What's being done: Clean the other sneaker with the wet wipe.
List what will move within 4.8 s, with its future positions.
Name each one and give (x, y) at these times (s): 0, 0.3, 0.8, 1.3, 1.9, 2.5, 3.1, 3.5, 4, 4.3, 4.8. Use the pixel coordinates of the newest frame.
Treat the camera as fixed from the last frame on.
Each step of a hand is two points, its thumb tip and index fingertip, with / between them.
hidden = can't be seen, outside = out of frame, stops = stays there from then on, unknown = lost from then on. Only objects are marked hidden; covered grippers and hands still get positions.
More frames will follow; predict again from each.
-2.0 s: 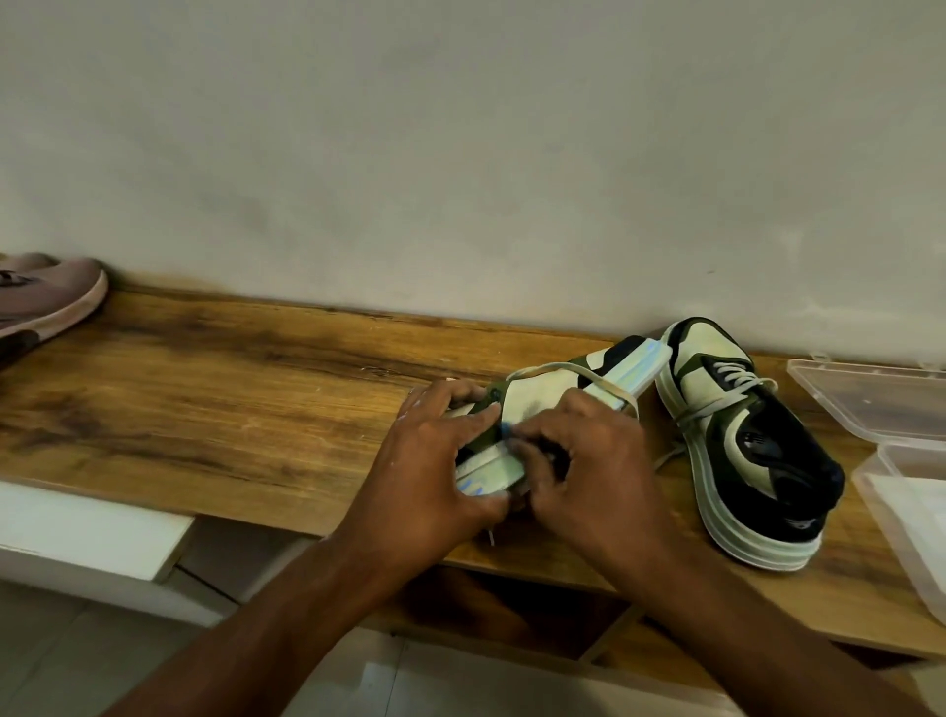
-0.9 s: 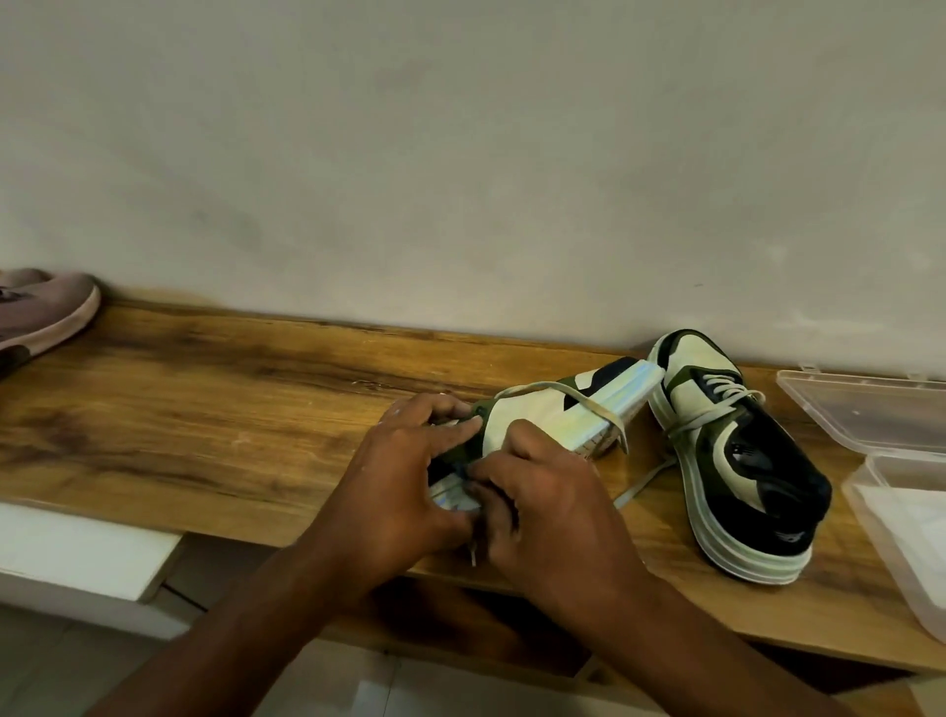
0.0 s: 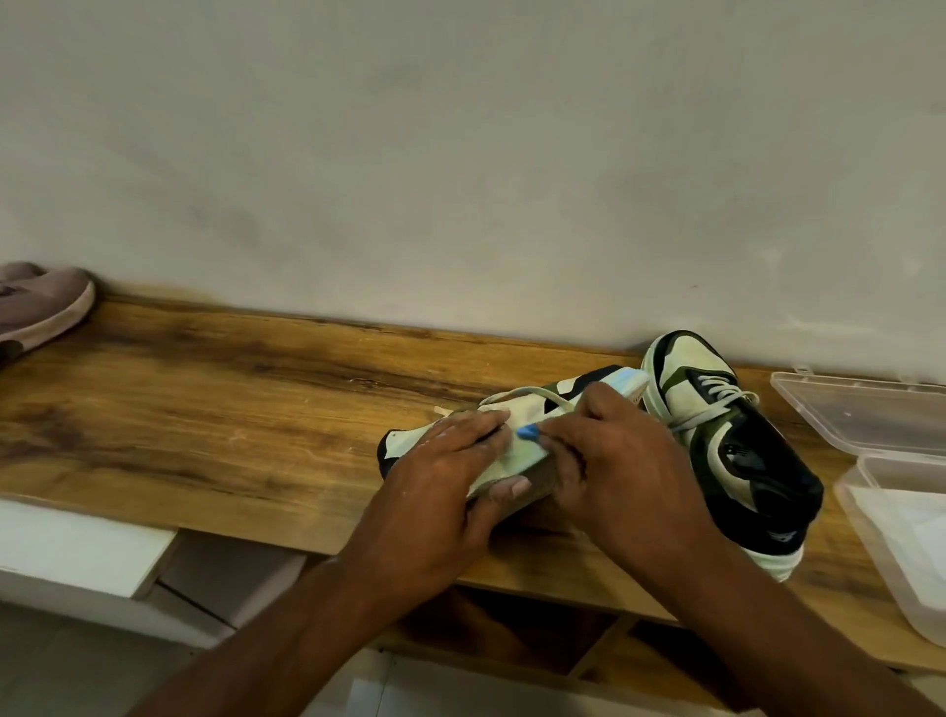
green, white and black sneaker: (513, 436) (520, 440) (520, 432) (521, 428) (517, 419) (515, 424) (523, 433) (514, 431) (520, 450) (498, 442) (475, 440)
small blue wet wipe: (529, 432) (548, 420) (550, 413) (544, 418) (535, 431) (545, 425) (590, 403) (548, 431) (630, 391) (604, 406) (603, 423)
left hand: (520, 477)/(514, 420) (512, 479)/(517, 441) (514, 492)/(527, 459) (516, 498)/(533, 466) (516, 497)/(537, 472) (522, 502)/(543, 475) (519, 526)/(548, 488) (519, 524)/(547, 490) (552, 566)/(547, 507) (496, 516)/(490, 465) (554, 449)/(559, 407)
right hand: (545, 454)/(533, 435) (569, 436)/(555, 415) (566, 431)/(563, 422) (558, 441)/(547, 419) (543, 481)/(527, 432) (566, 457)/(549, 412) (611, 426)/(597, 398) (559, 474)/(550, 453) (649, 403)/(637, 385) (620, 416)/(615, 413) (618, 442)/(617, 430)

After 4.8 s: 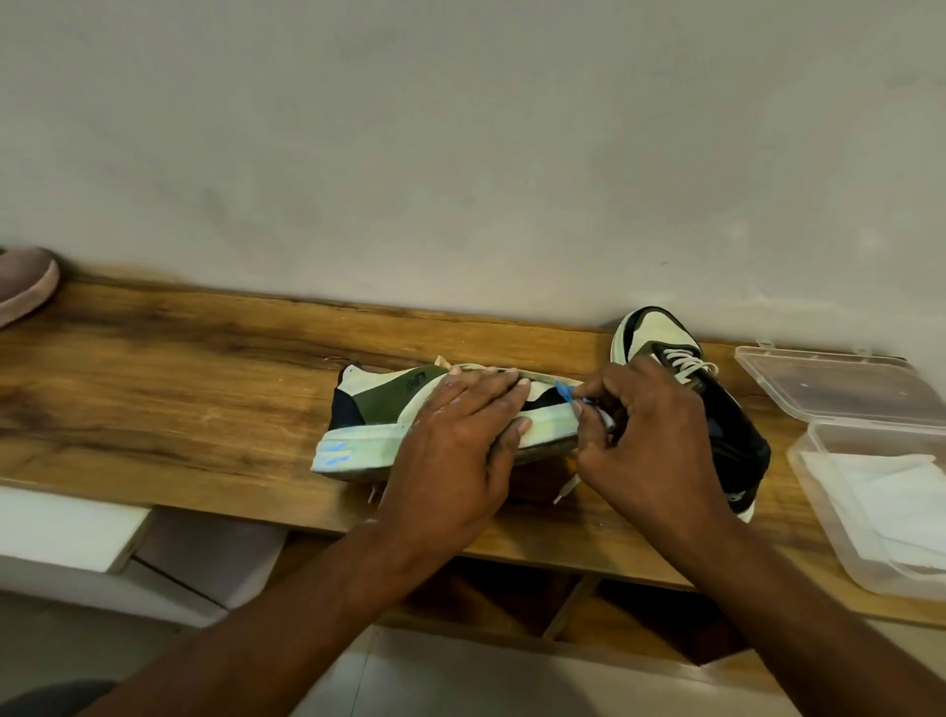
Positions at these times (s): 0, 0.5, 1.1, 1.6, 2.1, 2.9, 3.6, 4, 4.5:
small blue wet wipe: (568, 393) (562, 405) (546, 410) (546, 403) (544, 401) (597, 381) (553, 398) (576, 400) (570, 399)
right hand: (582, 411)/(581, 400) (582, 422)/(578, 397) (563, 438)/(554, 419) (568, 423)/(556, 407) (562, 426)/(548, 407) (616, 401)/(605, 385) (571, 418)/(563, 401) (586, 428)/(584, 409) (575, 420)/(576, 415)

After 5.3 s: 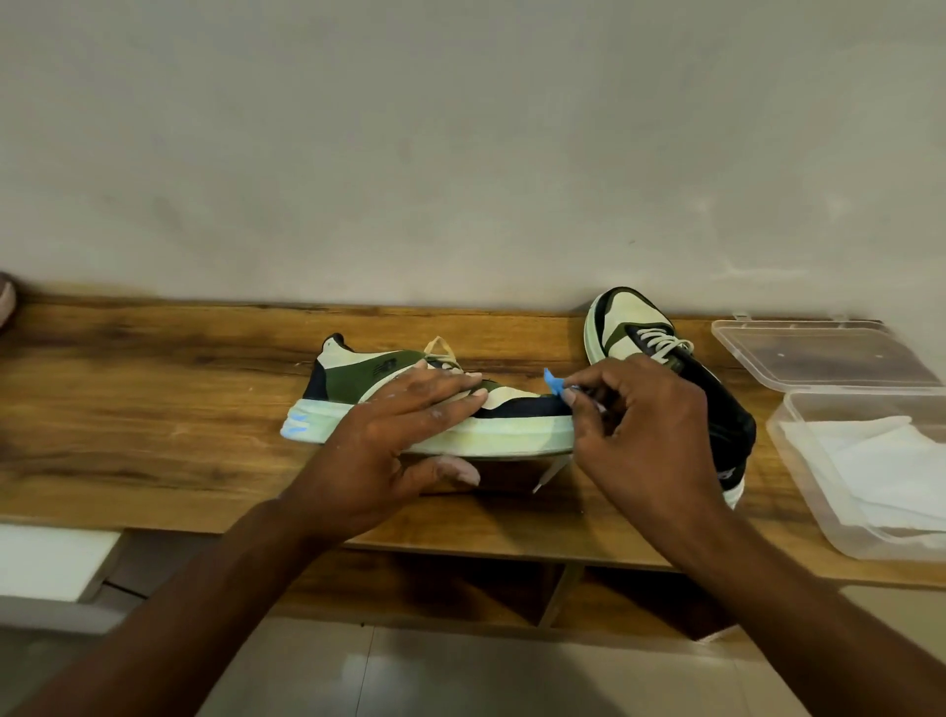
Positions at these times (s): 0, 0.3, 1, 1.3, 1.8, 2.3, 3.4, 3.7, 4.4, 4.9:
green, white and black sneaker: (429, 399) (431, 399) (420, 405) (404, 402) (394, 400) (393, 396) (393, 397) (393, 394) (388, 396) (407, 393)
small blue wet wipe: (554, 384) (535, 390) (557, 430) (511, 445) (533, 449) (463, 492) (504, 458) (489, 471) (498, 446) (472, 477)
left hand: (474, 463)/(480, 388) (477, 457)/(480, 385) (426, 477)/(435, 421) (390, 475)/(402, 421) (471, 489)/(486, 415) (452, 479)/(488, 419) (458, 472)/(487, 412) (457, 471)/(488, 412) (459, 479)/(488, 409) (448, 505)/(479, 432)
right hand: (572, 397)/(566, 383) (557, 406)/(546, 384) (566, 431)/(558, 418) (514, 451)/(513, 436) (542, 442)/(540, 440) (468, 525)/(461, 499) (509, 480)/(507, 468) (494, 495)/(492, 485) (505, 466)/(506, 452) (474, 510)/(472, 495)

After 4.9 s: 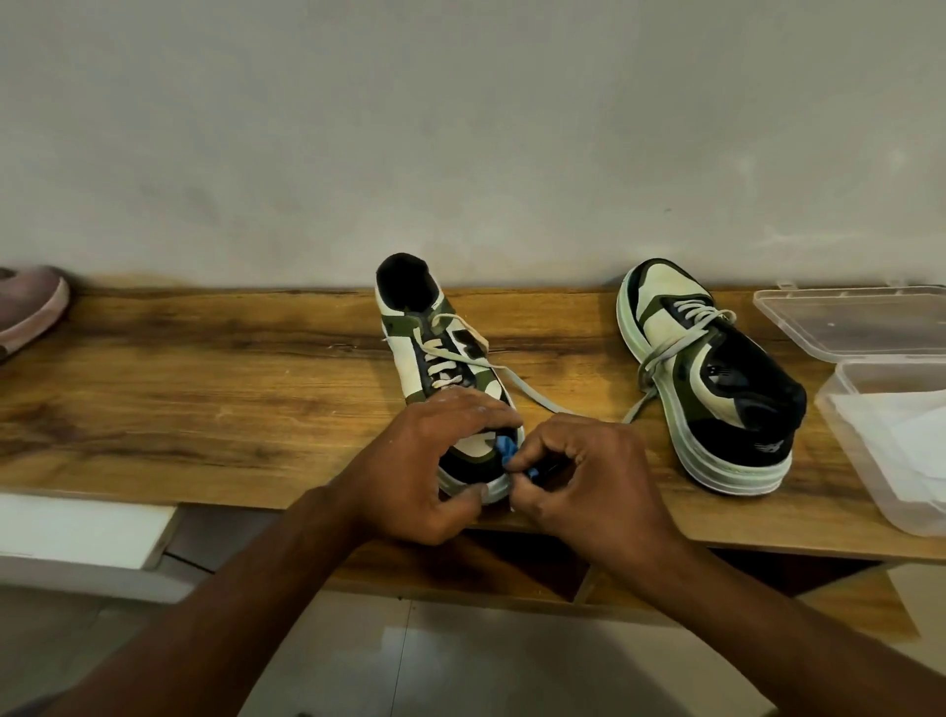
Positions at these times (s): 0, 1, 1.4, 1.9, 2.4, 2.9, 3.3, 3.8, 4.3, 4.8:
small blue wet wipe: (508, 451) (474, 471) (472, 473) (461, 483) (445, 495) (482, 452) (479, 451) (488, 454) (458, 484) (488, 465)
left hand: (484, 479)/(513, 407) (462, 470)/(410, 346) (456, 470)/(420, 360) (463, 468)/(419, 360) (470, 457)/(414, 355) stops
right hand: (511, 484)/(509, 469) (482, 485)/(473, 461) (483, 481)/(478, 464) (463, 511)/(456, 491) (457, 514)/(449, 495) (490, 467)/(488, 454) (484, 476)/(477, 460) (488, 481)/(483, 426) (464, 496)/(459, 472) (495, 467)/(493, 449)

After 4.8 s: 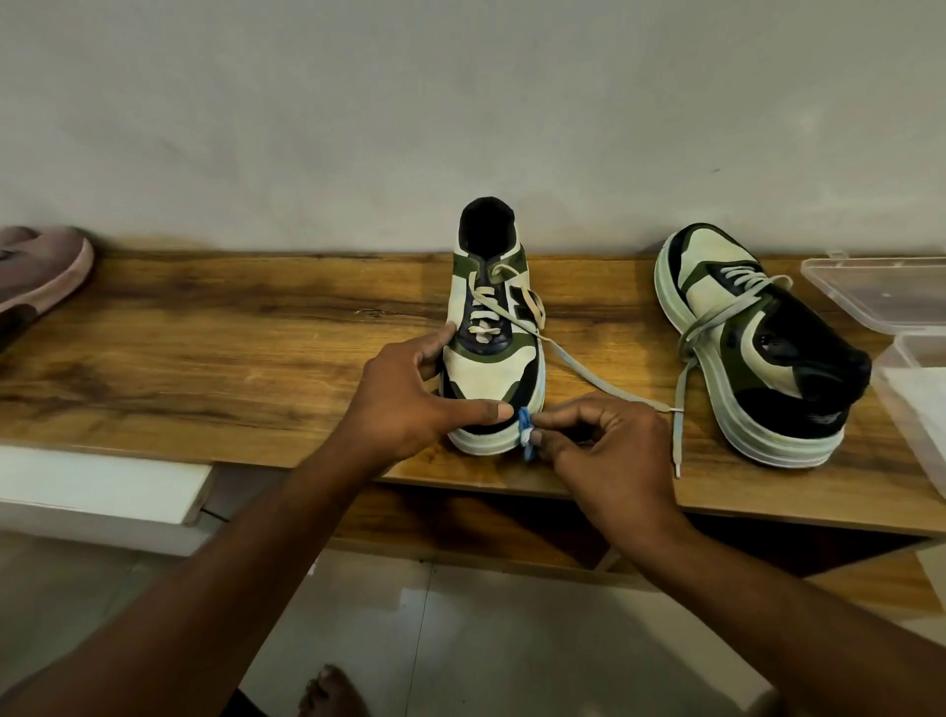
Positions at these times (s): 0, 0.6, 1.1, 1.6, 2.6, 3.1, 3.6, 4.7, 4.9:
green, white and black sneaker: (492, 327) (495, 327) (498, 330) (503, 331) (517, 341) (521, 342) (520, 341) stops
small blue wet wipe: (526, 432) (525, 410) (514, 416) (511, 417) (544, 405) (558, 388) (557, 378) (513, 359) (505, 377)
left hand: (515, 417)/(453, 321) (518, 418)/(455, 319) (505, 429)/(457, 327) (523, 440)/(471, 322) (498, 451)/(476, 330) (501, 455)/(479, 336) (516, 453)/(481, 333) (543, 453)/(477, 335) (545, 453)/(477, 336)
right hand: (533, 433)/(532, 415) (536, 421)/(531, 398) (523, 438)/(520, 418) (520, 434)/(516, 415) (549, 421)/(544, 402) (564, 395)/(562, 376) (562, 390)/(562, 372) (528, 364)/(521, 337) (519, 380)/(510, 357)

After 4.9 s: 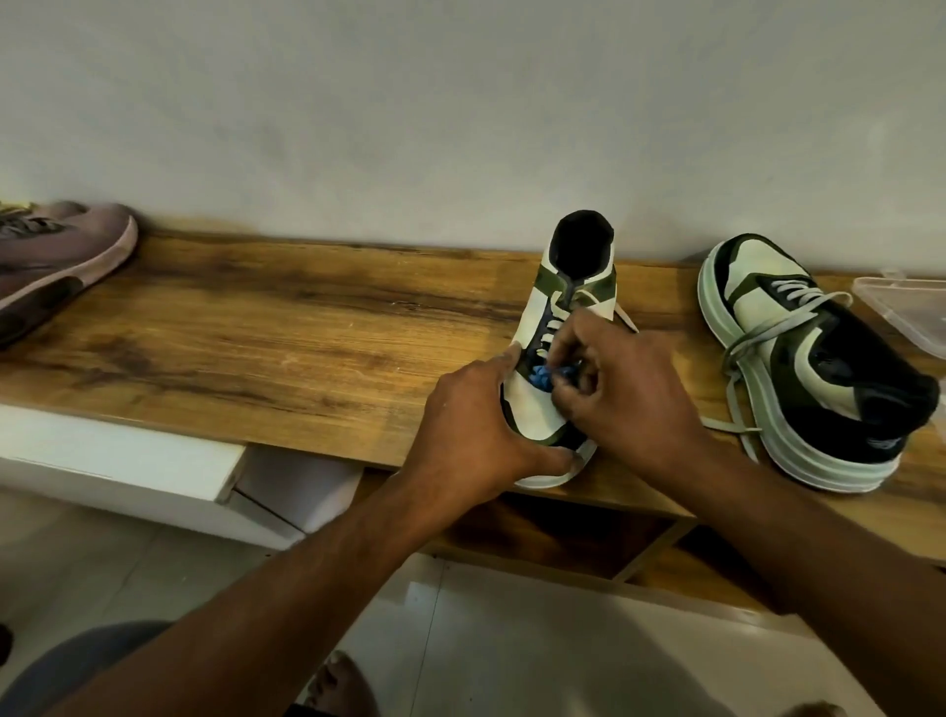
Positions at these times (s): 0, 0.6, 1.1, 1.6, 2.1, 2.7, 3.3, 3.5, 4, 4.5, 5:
small blue wet wipe: (545, 378) (604, 372) (598, 392) (546, 419) (585, 389) (593, 378) (600, 377) (572, 400) (577, 396) (589, 391) (591, 365)
left hand: (584, 458)/(517, 335) (520, 443)/(481, 322) (560, 435)/(500, 308) (554, 396)/(525, 327) (555, 397)/(517, 321) (551, 398)/(524, 327) (542, 402)/(521, 327) (536, 401)/(517, 326) (526, 403)/(518, 332) (518, 408)/(517, 335) (505, 412)/(506, 332)
right hand: (559, 383)/(553, 358) (605, 381)/(615, 360) (593, 402)/(600, 379) (544, 449)/(543, 428) (569, 416)/(572, 401) (589, 394)/(590, 383) (609, 372)/(609, 358) (572, 411)/(570, 397) (581, 403)/(582, 390) (594, 393)/(596, 381) (582, 392)/(592, 385)

